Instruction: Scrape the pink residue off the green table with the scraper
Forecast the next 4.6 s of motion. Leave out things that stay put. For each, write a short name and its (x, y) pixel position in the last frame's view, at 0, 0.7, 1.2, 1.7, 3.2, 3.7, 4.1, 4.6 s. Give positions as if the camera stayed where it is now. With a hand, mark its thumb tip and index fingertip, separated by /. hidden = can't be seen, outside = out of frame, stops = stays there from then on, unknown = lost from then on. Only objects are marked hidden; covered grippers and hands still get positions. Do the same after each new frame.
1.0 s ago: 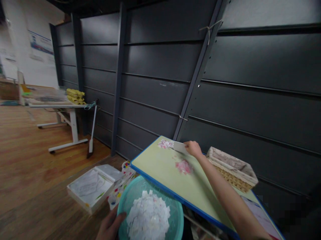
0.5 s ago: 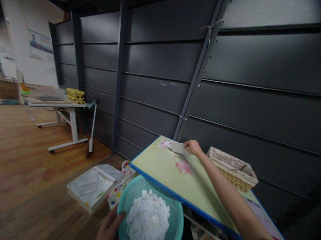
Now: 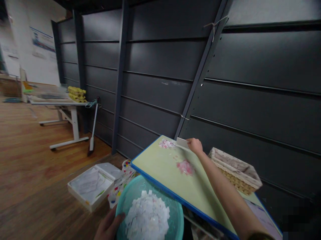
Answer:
white flat scraper card: (183, 143) (183, 146) (182, 148) (179, 149) (177, 157) (177, 155) (175, 155) (177, 156)
left hand: (121, 210)/(123, 204) (122, 210)/(123, 205) (125, 209)/(125, 202) (125, 209)/(126, 203) (128, 208)/(126, 199) stops
right hand: (190, 143)/(186, 140) (191, 145)/(186, 142) (193, 148)/(186, 146) (187, 148)/(181, 145) (184, 155)/(180, 154) (184, 154)/(180, 151) (182, 153)/(176, 151) (185, 154)/(180, 151)

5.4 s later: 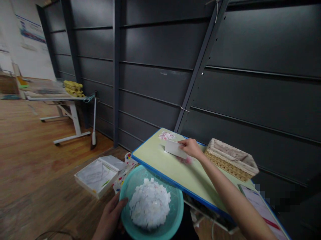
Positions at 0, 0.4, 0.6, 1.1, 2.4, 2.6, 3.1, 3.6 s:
white flat scraper card: (175, 149) (177, 148) (177, 151) (176, 150) (172, 149) (175, 154) (171, 154) (171, 153)

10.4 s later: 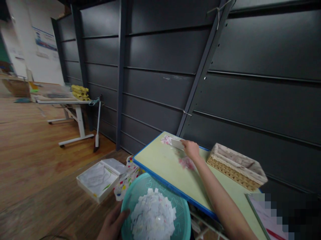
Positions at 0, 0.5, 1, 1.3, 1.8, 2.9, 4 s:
white flat scraper card: (178, 145) (179, 144) (181, 147) (178, 147) (176, 147) (173, 150) (169, 149)
teal plastic basket of white paper scraps: (155, 213) (156, 214) (156, 214) (156, 213) (156, 213) (152, 210) (149, 208)
left hand: (130, 205)/(132, 200) (128, 205)/(132, 198) (131, 204)/(133, 199) (131, 205)/(132, 199) (128, 206)/(131, 199) (127, 202)/(128, 195) (125, 200)/(128, 194)
right hand: (186, 144)/(181, 141) (186, 144)/(183, 140) (190, 146)/(186, 142) (186, 146)/(181, 142) (183, 146)/(180, 143) (178, 151)/(176, 150) (175, 152)/(173, 151)

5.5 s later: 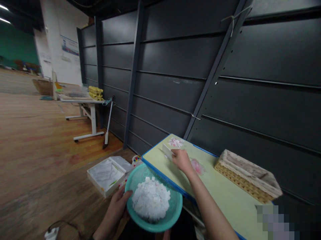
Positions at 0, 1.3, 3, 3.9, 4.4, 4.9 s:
white flat scraper card: (168, 153) (185, 146) (186, 147) (181, 145) (182, 146) (181, 148)
teal plastic basket of white paper scraps: (153, 198) (161, 209) (162, 213) (162, 213) hidden hidden
left hand: (135, 189)/(135, 183) (137, 201)/(137, 196) (141, 200)/(140, 193) (140, 200)/(141, 191) unknown
right hand: (175, 157)/(171, 158) (192, 146)/(189, 143) (193, 147)/(189, 143) (188, 145)/(184, 143) stops

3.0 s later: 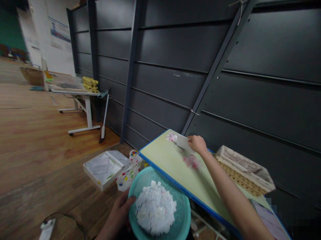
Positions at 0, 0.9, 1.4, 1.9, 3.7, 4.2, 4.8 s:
white flat scraper card: (184, 143) (179, 141) (180, 141) (179, 144) (177, 145) stops
right hand: (191, 142)/(188, 139) (187, 141)/(183, 138) (188, 141)/(184, 138) (187, 142)/(183, 138) (184, 143)/(181, 141) stops

